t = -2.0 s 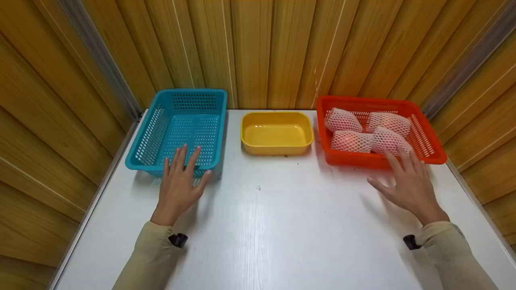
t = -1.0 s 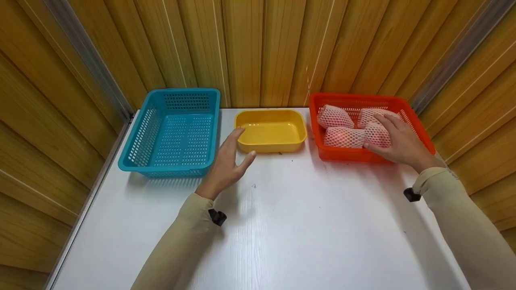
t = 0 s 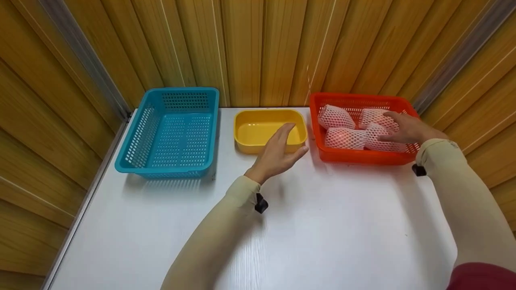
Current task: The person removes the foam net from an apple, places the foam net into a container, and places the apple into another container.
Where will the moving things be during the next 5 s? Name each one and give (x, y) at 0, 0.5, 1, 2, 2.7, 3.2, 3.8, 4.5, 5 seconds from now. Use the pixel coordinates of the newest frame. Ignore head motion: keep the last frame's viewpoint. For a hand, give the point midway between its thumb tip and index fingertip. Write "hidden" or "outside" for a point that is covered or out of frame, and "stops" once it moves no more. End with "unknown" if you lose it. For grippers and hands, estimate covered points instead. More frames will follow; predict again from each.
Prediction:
red apple: (382, 137) (382, 137) (382, 137) (376, 139) (378, 133) (383, 128) (390, 122) stops
white foam net: (383, 138) (383, 138) (383, 138) (375, 138) (376, 134) (381, 127) (387, 121) stops
left hand: (306, 139) (318, 140) (329, 143) (328, 147) (329, 146) (329, 145) (314, 140) (290, 145) (281, 149)
right hand: (384, 129) (380, 136) (377, 139) (378, 140) (381, 135) (387, 129) (393, 125) stops

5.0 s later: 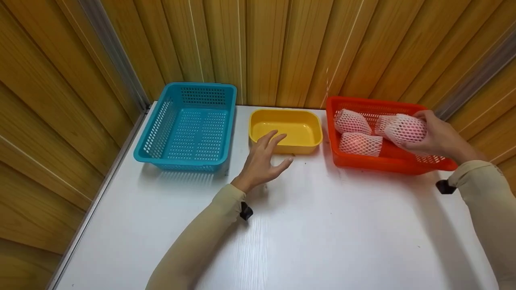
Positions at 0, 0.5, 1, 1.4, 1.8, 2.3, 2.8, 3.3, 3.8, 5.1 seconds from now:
red apple: (410, 130) (404, 133) (397, 136) (389, 140) (378, 145) (365, 150) (353, 155) (335, 161) (318, 167) (290, 181)
white foam net: (406, 130) (400, 133) (393, 136) (385, 140) (374, 145) (360, 150) (349, 155) (331, 161) (315, 167) (288, 181)
left hand: (294, 150) (288, 156) (281, 158) (277, 161) (274, 163) (273, 165) (270, 166) (267, 168) (262, 168) (261, 177)
right hand: (411, 133) (404, 136) (398, 139) (389, 143) (378, 147) (366, 153) (355, 157) (334, 165) (318, 170) (292, 184)

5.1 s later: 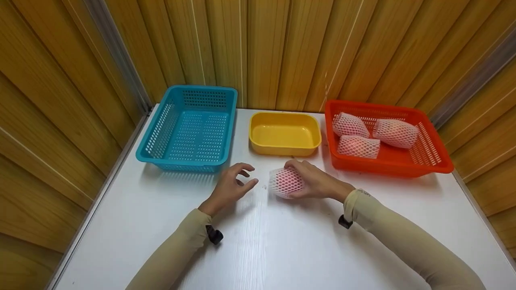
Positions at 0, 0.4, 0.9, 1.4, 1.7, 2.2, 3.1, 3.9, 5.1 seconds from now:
red apple: (289, 182) (289, 182) (290, 183) (290, 183) (290, 182) (289, 182) (283, 183) (273, 184) (268, 188)
white foam net: (286, 182) (288, 182) (289, 183) (290, 183) (290, 183) (290, 183) (287, 183) (282, 182) (295, 167)
left hand: (260, 178) (262, 179) (271, 186) (276, 186) (278, 184) (285, 188) (285, 189) (277, 188) (275, 194)
right hand: (290, 185) (292, 185) (297, 186) (301, 186) (301, 186) (300, 186) (298, 185) (300, 183) (306, 163)

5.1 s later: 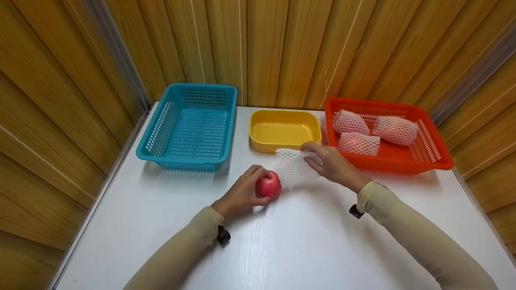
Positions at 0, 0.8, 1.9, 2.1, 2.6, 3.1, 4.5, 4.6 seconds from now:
white foam net: (295, 164) (295, 153) (289, 120) (290, 118) (290, 117) (289, 120) (295, 127) (296, 128)
right hand: (306, 160) (308, 156) (302, 128) (301, 124) (300, 123) (299, 125) (306, 134) (306, 135)

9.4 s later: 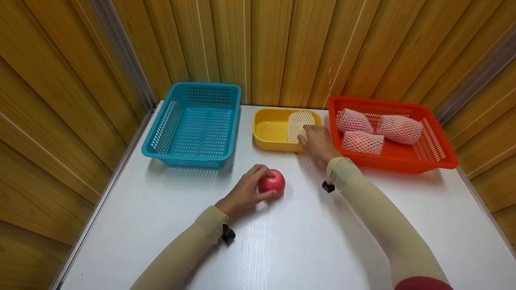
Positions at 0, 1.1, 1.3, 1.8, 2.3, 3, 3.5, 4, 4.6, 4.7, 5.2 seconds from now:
red apple: (272, 183) (272, 183) (271, 183) (272, 183) (272, 182) (272, 179) (267, 167) (256, 154) (236, 138) (233, 137) (214, 130)
left hand: (280, 188) (280, 187) (280, 187) (280, 188) (281, 188) (282, 185) (275, 174) (264, 160) (245, 144) (241, 142) (224, 133)
right hand: (306, 134) (304, 136) (304, 137) (303, 137) (302, 137) (302, 140) (300, 143) (300, 146) stops

